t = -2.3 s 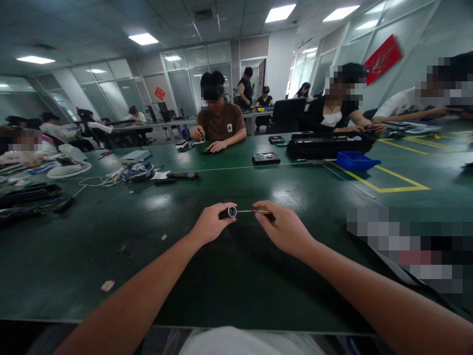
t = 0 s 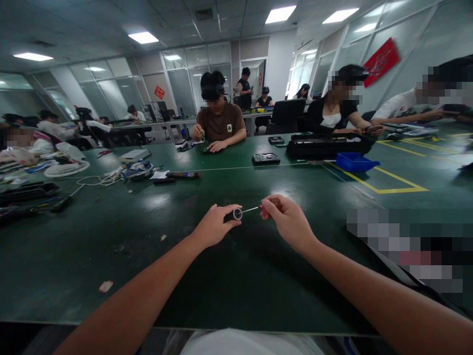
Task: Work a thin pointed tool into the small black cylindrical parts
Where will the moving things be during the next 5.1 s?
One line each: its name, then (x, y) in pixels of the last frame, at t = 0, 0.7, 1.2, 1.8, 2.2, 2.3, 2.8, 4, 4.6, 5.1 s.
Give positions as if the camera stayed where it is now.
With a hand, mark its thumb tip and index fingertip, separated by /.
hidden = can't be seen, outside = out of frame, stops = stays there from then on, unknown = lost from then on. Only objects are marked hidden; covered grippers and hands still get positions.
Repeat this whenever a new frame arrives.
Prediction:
small black cylindrical part with silver rim: (234, 215) (233, 217) (233, 215) (233, 218) (232, 216) (234, 216) (231, 216) (229, 210) (228, 220) (243, 226)
left hand: (240, 222)/(243, 208) (240, 223)/(243, 211) (239, 222)/(241, 210) (239, 223)/(242, 212) (239, 222)/(242, 210) (238, 222)/(242, 209) (237, 224)/(240, 211) (234, 216)/(235, 206) (240, 224)/(237, 223) (249, 232)/(248, 227)

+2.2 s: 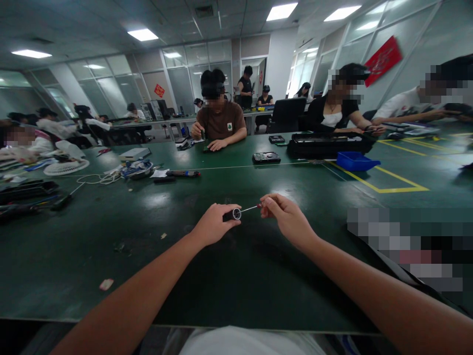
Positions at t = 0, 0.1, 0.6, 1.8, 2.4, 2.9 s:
small black cylindrical part with silver rim: (233, 215) (234, 215) (232, 215) (229, 209) (229, 219) (244, 225)
left hand: (239, 221)/(242, 209) (239, 221)/(243, 208) (237, 223)/(240, 210) (235, 215)/(235, 205) (241, 223)/(238, 222) (249, 231)/(249, 226)

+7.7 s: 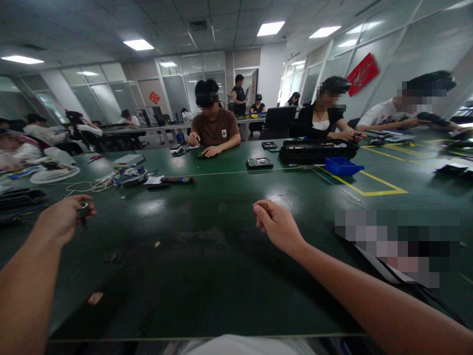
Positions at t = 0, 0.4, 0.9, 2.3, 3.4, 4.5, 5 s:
thin pointed tool with red handle: (253, 215) (253, 214) (251, 220) (247, 216) (247, 215) (254, 210) (260, 203)
small black cylindrical part with silver rim: (83, 211) (192, 197) (223, 216) (226, 219) (226, 218) (229, 219) (231, 218)
left hand: (86, 209)/(92, 203) (195, 199)/(201, 191) (226, 222)/(230, 213) (232, 225)/(235, 213) (233, 226)/(235, 213) (235, 225)/(237, 212) (235, 224)/(239, 212)
right hand: (255, 207)/(252, 209) (255, 208)/(251, 206) (256, 210)/(252, 211) (251, 213)/(261, 223) (254, 211)/(250, 210) (264, 197)/(263, 204) (271, 195)/(268, 199)

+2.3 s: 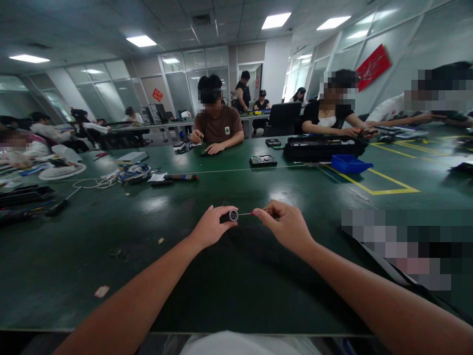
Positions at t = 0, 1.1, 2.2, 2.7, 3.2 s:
thin pointed tool with red handle: (251, 213) (251, 212) (259, 207) (264, 200) (264, 200)
small black cylindrical part with silver rim: (230, 216) (230, 215) (233, 215) (234, 215) (262, 239)
left hand: (236, 222)/(238, 210) (237, 223)/(238, 210) (239, 222)/(240, 209) (239, 221)/(242, 209) (268, 246)/(268, 238)
right hand: (255, 210)/(266, 220) (258, 208)/(254, 208) (269, 194)/(267, 201) (276, 192)/(273, 196) (276, 192)/(272, 194)

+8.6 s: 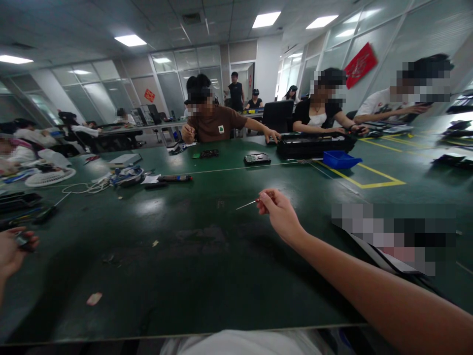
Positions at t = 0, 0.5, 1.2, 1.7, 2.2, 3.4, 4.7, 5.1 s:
thin pointed tool with red handle: (253, 202) (253, 202) (253, 203) (251, 207) (248, 208) (244, 212) stops
small black cylindrical part with silver rim: hidden hidden (108, 201) (200, 201) (223, 218) stops
right hand: (261, 193)/(258, 197) (262, 194)/(258, 198) (261, 193)/(259, 197) (259, 195)/(257, 201) (256, 200)/(252, 200) (250, 212)/(247, 208) (253, 205)/(246, 207) (250, 210)/(246, 202)

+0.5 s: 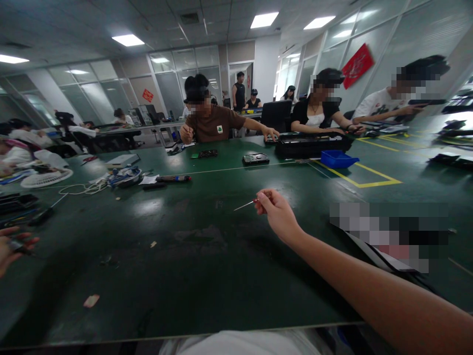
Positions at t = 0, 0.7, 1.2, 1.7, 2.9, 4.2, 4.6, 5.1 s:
thin pointed tool with red handle: (251, 202) (251, 203) (249, 207) (245, 208) (242, 212) stops
small black cylindrical part with silver rim: hidden (105, 202) (198, 201) (221, 218) stops
right hand: (259, 194)/(256, 198) (259, 193)/(257, 197) (257, 195)/(255, 201) (254, 200)/(250, 200) (248, 212)/(245, 208) (250, 205)/(244, 207) (248, 210)/(244, 202) (250, 207)/(245, 202)

